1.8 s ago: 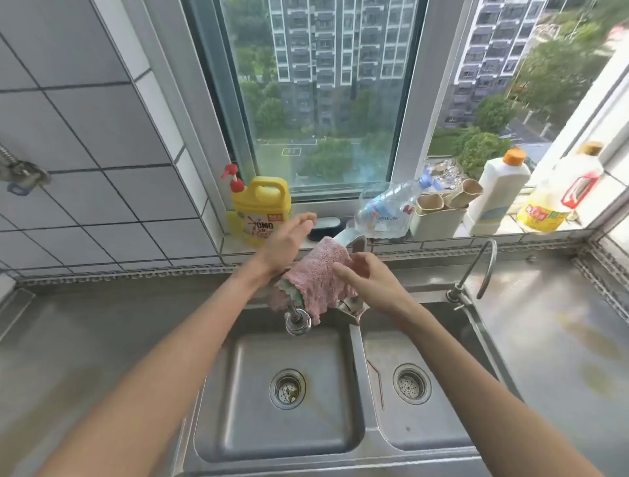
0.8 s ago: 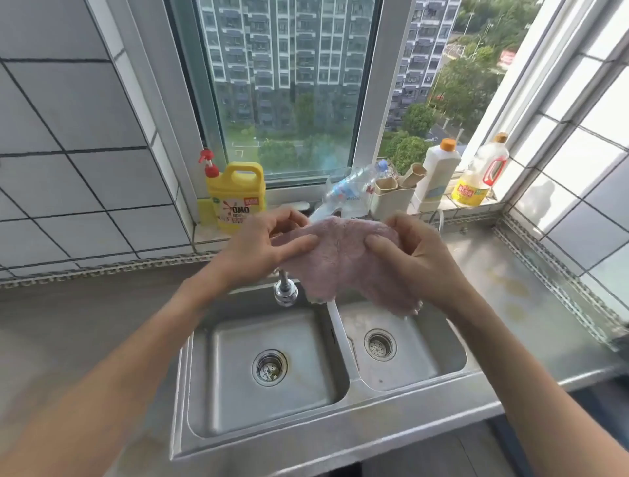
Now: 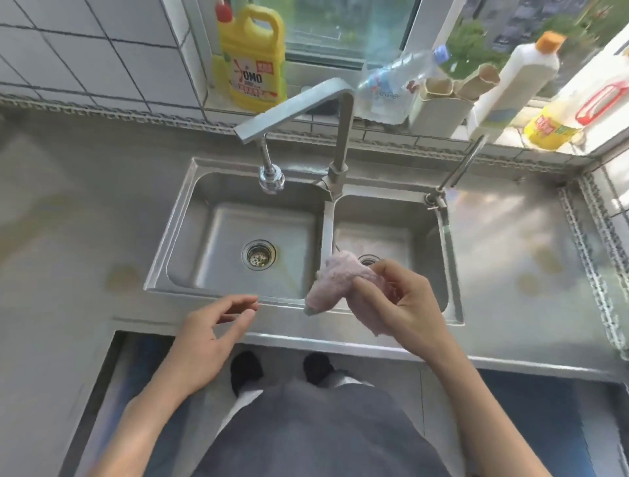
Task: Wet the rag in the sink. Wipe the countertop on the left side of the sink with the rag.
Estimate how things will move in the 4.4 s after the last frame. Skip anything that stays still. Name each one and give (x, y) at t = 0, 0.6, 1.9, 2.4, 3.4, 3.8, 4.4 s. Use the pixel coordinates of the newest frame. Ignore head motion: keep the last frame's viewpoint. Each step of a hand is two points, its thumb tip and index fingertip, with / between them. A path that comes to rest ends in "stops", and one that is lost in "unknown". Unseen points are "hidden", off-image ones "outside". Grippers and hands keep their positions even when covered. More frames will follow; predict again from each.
pink and green rag: (346, 288) (314, 370) outside outside outside outside outside
left hand: (252, 315)/(260, 303) outside outside outside outside outside outside
right hand: (359, 281)/(365, 293) (321, 349)/(329, 364) outside outside outside outside outside

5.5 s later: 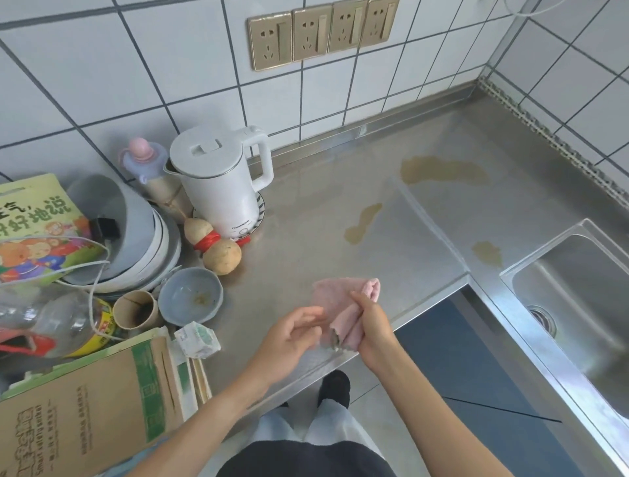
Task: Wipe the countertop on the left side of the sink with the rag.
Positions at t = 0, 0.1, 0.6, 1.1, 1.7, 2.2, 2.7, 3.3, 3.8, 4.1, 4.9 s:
pink and green rag: (344, 308) (362, 296) (358, 297) (350, 307) (367, 302) (341, 256) (380, 231) (403, 233) (359, 240) (377, 200) (399, 234)
left hand: (317, 327)/(323, 311) (303, 325)/(309, 311) (284, 325)/(278, 300) (281, 306)/(280, 285) (297, 249)/(295, 231) (301, 244)/(295, 228) (300, 243)/(295, 226) (317, 227)/(306, 211) stops
right hand: (347, 293)/(341, 300) (365, 282)/(356, 285) (340, 311)/(345, 286) (336, 323)/(334, 298) (350, 318)/(353, 292) (322, 265)/(325, 247) (360, 234)/(369, 220) (388, 237)/(390, 222) (348, 253)/(343, 234) (365, 210)/(363, 193) (391, 245)/(384, 228)

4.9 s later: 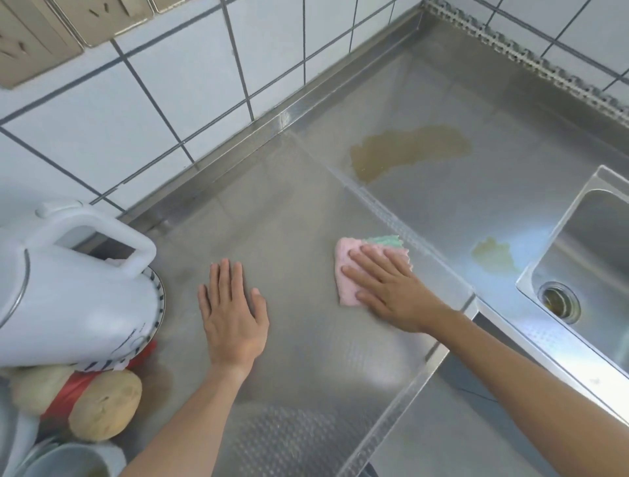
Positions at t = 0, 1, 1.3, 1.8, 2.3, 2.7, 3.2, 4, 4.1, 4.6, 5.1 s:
pink and green rag: (371, 269) (390, 298) (438, 328) (421, 320) (435, 290) (513, 277) (489, 281) (496, 240) (495, 216) (460, 227) (398, 239)
left hand: (249, 291)/(231, 267) (332, 310)/(331, 284) (371, 302)/(361, 272) (360, 297)/(359, 272) (385, 265)/(377, 248) (395, 262)/(376, 239) (394, 262)/(376, 239) (393, 262)/(377, 239) (393, 261)/(377, 239) (339, 224)/(320, 206) (329, 222)/(314, 205)
right hand: (362, 289)/(348, 263) (367, 309)/(369, 279) (419, 344)/(420, 310) (404, 342)/(399, 308) (415, 304)/(412, 275) (498, 288)/(502, 265) (479, 301)/(465, 273) (483, 257)/(475, 231) (477, 224)/(475, 203) (445, 243)/(442, 215) (385, 263)/(375, 235)

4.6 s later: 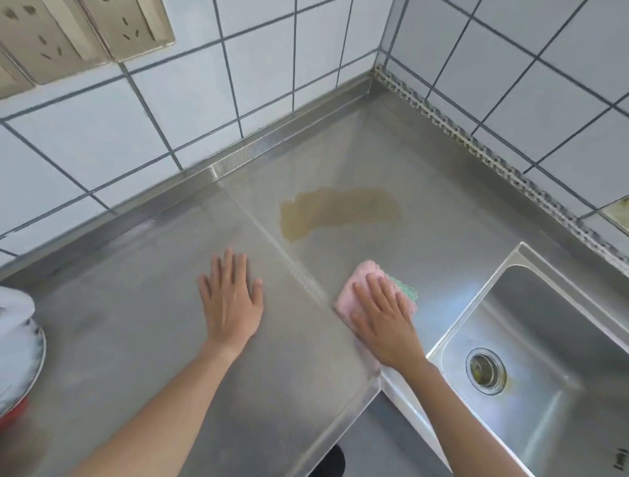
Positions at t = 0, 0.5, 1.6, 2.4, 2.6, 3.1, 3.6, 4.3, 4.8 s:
pink and green rag: (374, 296) (310, 305) (302, 229) (284, 237) (313, 222) (282, 229) (300, 226) (360, 259) (382, 207)
left hand: (255, 283)/(239, 261) (244, 280)/(234, 260) (237, 252)/(222, 234) (235, 252)/(221, 236) (235, 252)/(222, 235) (236, 253)/(222, 236) (237, 252)/(222, 236) (298, 231)/(290, 214) (298, 232)/(290, 214)
right hand: (357, 312)/(360, 282) (293, 330)/(288, 298) (283, 246)/(285, 222) (274, 257)/(263, 235) (302, 239)/(294, 217) (271, 248)/(261, 229) (284, 242)/(279, 220) (346, 279)/(340, 254) (361, 218)/(365, 198)

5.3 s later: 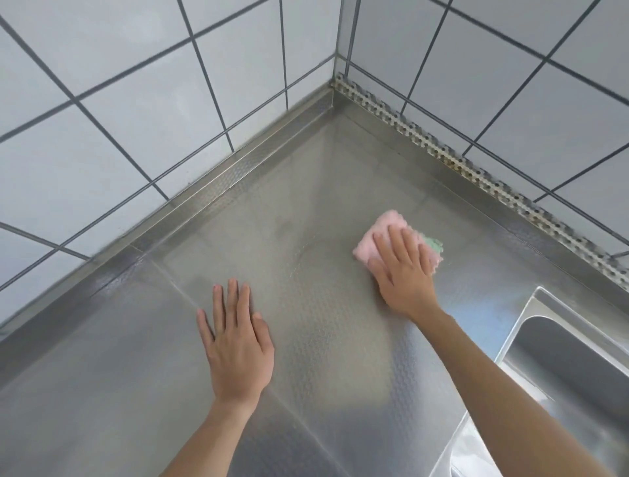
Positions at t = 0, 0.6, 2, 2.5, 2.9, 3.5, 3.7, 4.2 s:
pink and green rag: (397, 246) (369, 287) (356, 141) (308, 242) (356, 189) (347, 265) (301, 223) (361, 331)
left hand: (250, 315)/(240, 289) (251, 316)/(240, 291) (246, 260)/(233, 237) (246, 258)/(234, 234) (242, 256)/(233, 232) (219, 333)/(202, 304) (217, 331)/(202, 303) (211, 334)/(202, 305)
right hand: (375, 258)/(377, 233) (359, 315)/(344, 285) (336, 147)/(338, 132) (296, 267)/(284, 244) (331, 198)/(334, 177) (330, 289)/(324, 261) (273, 236)/(276, 214) (348, 366)/(336, 331)

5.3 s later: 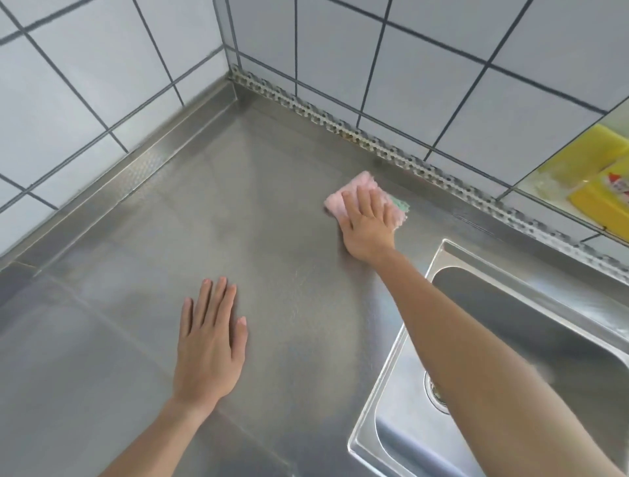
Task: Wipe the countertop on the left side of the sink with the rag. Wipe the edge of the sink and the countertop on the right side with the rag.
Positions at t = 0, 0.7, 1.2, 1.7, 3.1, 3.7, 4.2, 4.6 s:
pink and green rag: (366, 204) (349, 271) (347, 469) outside outside outside outside outside
left hand: (237, 319)/(228, 288) (241, 330)/(233, 299) (230, 465)/(224, 416) (228, 470)/(222, 420) outside/(344, 448) outside outside outside
right hand: (342, 213)/(345, 193) (323, 286)/(325, 261) outside/(329, 449) outside outside outside outside outside

